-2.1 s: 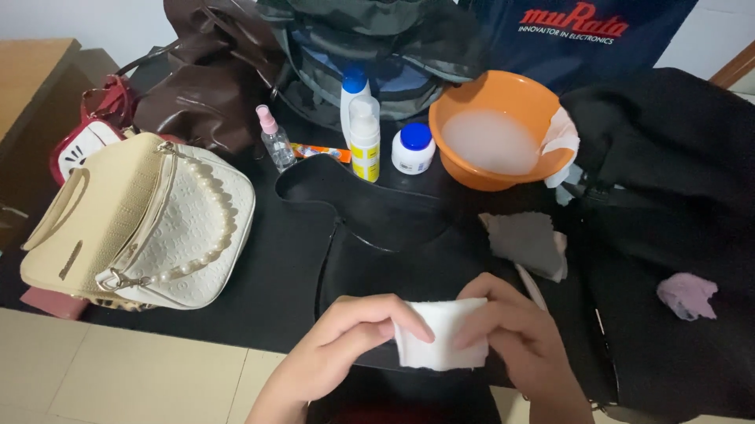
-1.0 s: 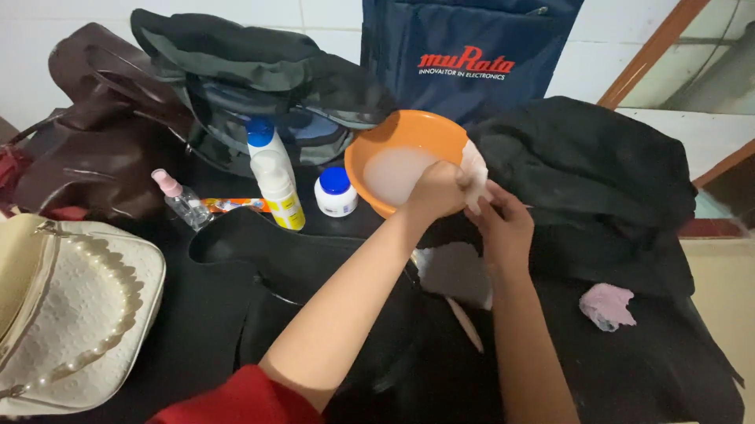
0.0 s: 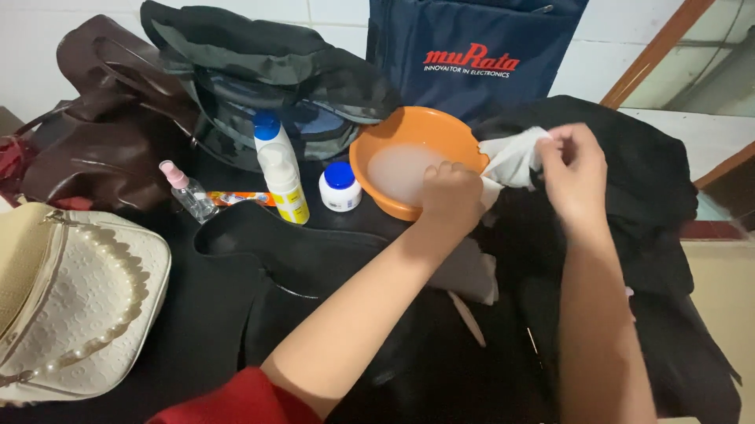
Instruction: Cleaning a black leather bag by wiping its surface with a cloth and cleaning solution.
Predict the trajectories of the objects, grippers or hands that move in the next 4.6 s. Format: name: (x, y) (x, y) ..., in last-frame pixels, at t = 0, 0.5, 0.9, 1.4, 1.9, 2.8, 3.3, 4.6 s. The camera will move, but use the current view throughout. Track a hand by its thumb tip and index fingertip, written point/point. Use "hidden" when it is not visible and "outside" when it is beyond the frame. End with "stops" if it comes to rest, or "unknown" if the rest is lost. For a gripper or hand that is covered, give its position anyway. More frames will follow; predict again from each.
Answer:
white wipe: (514, 157) (473, 119) (441, 119) (489, 158) (479, 190) (475, 196) stops
grey and mint-green polishing cloth: hidden hidden hidden hidden hidden (514, 213) (567, 271) (297, 403)
left hand: (466, 187)/(466, 192) (465, 154)/(444, 123) (431, 120)/(428, 103) (480, 161)/(484, 154) (462, 187)/(455, 185) (274, 359)/(284, 302) (343, 395)/(349, 338) (290, 341)/(311, 337)
right hand: (545, 142)/(545, 140) (500, 100)/(493, 78) (478, 113)/(466, 98) (489, 169)/(500, 155) (488, 210)/(490, 207) (535, 222)/(520, 217) (636, 267)/(634, 249) (355, 347)/(370, 285)

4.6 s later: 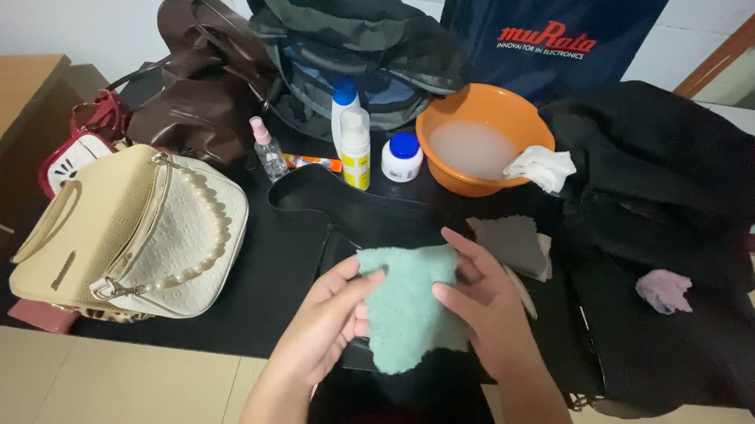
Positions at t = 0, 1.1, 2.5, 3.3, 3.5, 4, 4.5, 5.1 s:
grey and mint-green polishing cloth: (408, 304) (399, 303) (450, 301) (448, 238) (450, 247) (449, 281) (397, 313) (393, 305)
black leather bag: (383, 294) (383, 294) (383, 294) (400, 298) stops
left hand: (380, 269)/(394, 270) (362, 284)/(387, 278) (390, 341)/(355, 289) (413, 343)/(344, 269) (413, 343)/(343, 271) (412, 342)/(343, 274) (393, 333)/(340, 279) (393, 355)/(297, 280)
right hand: (435, 283)/(444, 234) (451, 280)/(435, 272) (477, 345)/(472, 297) (459, 266)/(428, 245) (458, 278)/(429, 255) (451, 323)/(423, 284) (378, 345)/(368, 302) (415, 300)/(395, 270)

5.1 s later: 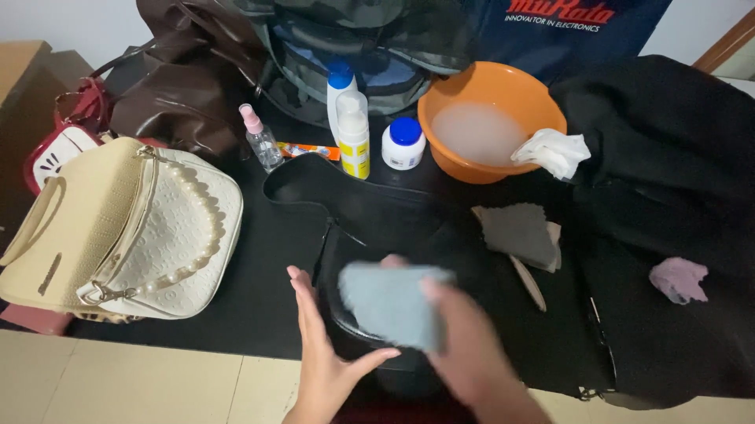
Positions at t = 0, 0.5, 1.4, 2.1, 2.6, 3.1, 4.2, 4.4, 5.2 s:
grey and mint-green polishing cloth: (394, 303) (450, 243) (334, 253) (422, 314) (486, 267) (461, 216) (453, 283) (444, 275) (350, 253)
left hand: (395, 354)/(292, 280) (368, 347)/(313, 264) (356, 338)/(290, 276) (353, 361)/(300, 276) (383, 322)/(346, 270) (400, 350)/(324, 263) (401, 356)/(320, 264) (401, 357)/(321, 264) (392, 357)/(307, 264)
right hand: (417, 297)/(396, 265) (419, 276)/(421, 240) (312, 285)/(299, 260) (438, 359)/(402, 354) (521, 253)/(491, 292) (486, 205)/(472, 230) (474, 296)/(449, 248) (448, 297)/(431, 258) (336, 270)/(344, 231)

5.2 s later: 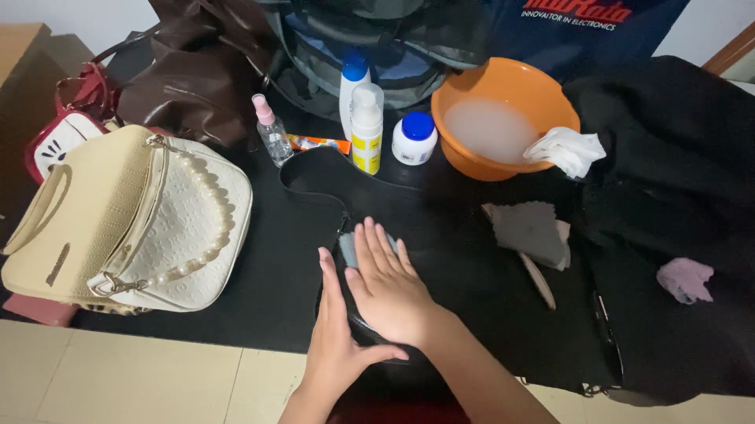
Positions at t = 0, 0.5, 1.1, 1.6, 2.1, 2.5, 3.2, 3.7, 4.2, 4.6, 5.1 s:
grey and mint-green polishing cloth: (365, 249) (354, 288) (452, 313) (472, 237) (475, 253) (455, 235) (443, 234) (360, 245) (378, 285) (451, 247) (439, 212)
black leather bag: (415, 294) (416, 293) (419, 288) (421, 286) (419, 291) (412, 280) (399, 273) (397, 274) (398, 274) stops
left hand: (407, 354)/(322, 259) (372, 320)/(289, 280) (377, 336)/(323, 256) (397, 329)/(331, 253) (403, 345)/(338, 254) (398, 336)/(327, 260) (399, 328)/(315, 264) (393, 328)/(301, 265) (376, 328)/(289, 271) (370, 316)/(302, 259) (376, 310)/(309, 253)
right hand: (351, 266)/(358, 226) (348, 321)/(325, 283) (472, 346)/(430, 319) (490, 253)/(455, 237) (490, 272)/(457, 244) (470, 249)/(436, 232) (437, 265)/(414, 239) (326, 285)/(317, 239) (368, 332)/(337, 297) (445, 277)/(411, 262) (450, 227)/(429, 188)

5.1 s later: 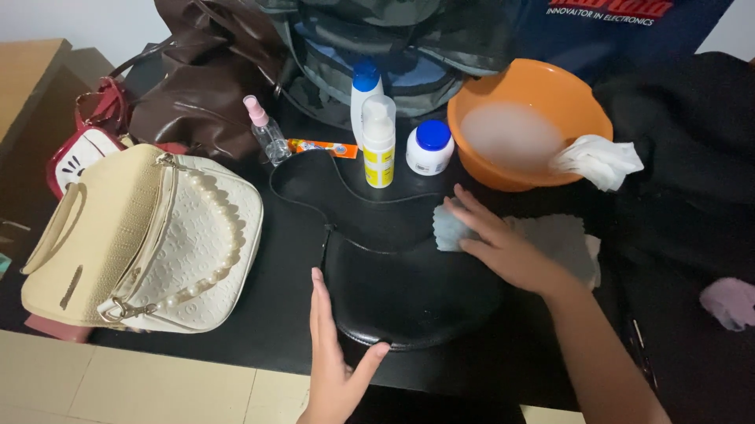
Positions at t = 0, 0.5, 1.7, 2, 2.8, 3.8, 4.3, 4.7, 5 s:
grey and mint-green polishing cloth: (454, 228) (477, 277) (338, 264) (368, 297) (457, 265) (337, 259) (344, 286) (434, 330) (464, 258)
left hand: (385, 338)/(316, 276) (389, 340)/(317, 279) (398, 358)/(291, 292) (395, 358)/(285, 294) (400, 359)/(306, 285) (399, 355)/(298, 288) (388, 347)/(290, 294) (402, 359)/(313, 285) (404, 356)/(316, 280)
right hand: (465, 245)/(443, 202) (495, 300)/(461, 268) (325, 280)/(313, 240) (380, 316)/(338, 279) (479, 279)/(446, 250) (328, 280)/(315, 240) (340, 308)/(316, 265) (453, 339)/(398, 321) (491, 264)/(444, 254)

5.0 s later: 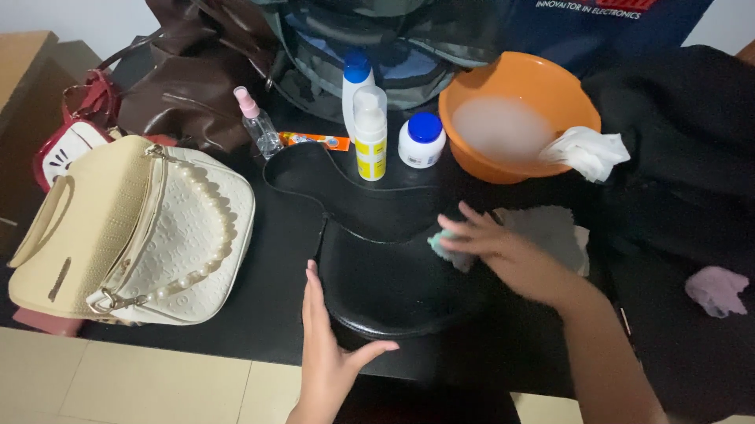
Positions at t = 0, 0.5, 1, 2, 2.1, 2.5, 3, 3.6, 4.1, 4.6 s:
grey and mint-green polishing cloth: (455, 247) (446, 232) (462, 284) (464, 242) (468, 254) (461, 305) (334, 296) (415, 252) (468, 234) (471, 305)
left hand: (396, 344)/(309, 270) (397, 344)/(311, 269) (396, 346)/(310, 272) (395, 344)/(309, 272) (395, 343)/(310, 272) (395, 346)/(308, 274) (376, 332)/(320, 279) (389, 346)/(316, 281) stops
right hand: (482, 253)/(435, 244) (470, 241)/(429, 221) (479, 311)/(431, 279) (497, 260)/(449, 231) (500, 272)/(451, 243) (462, 343)/(424, 304) (343, 307)/(304, 268) (439, 274)/(395, 234) (492, 251)/(467, 221) (477, 346)/(467, 302)

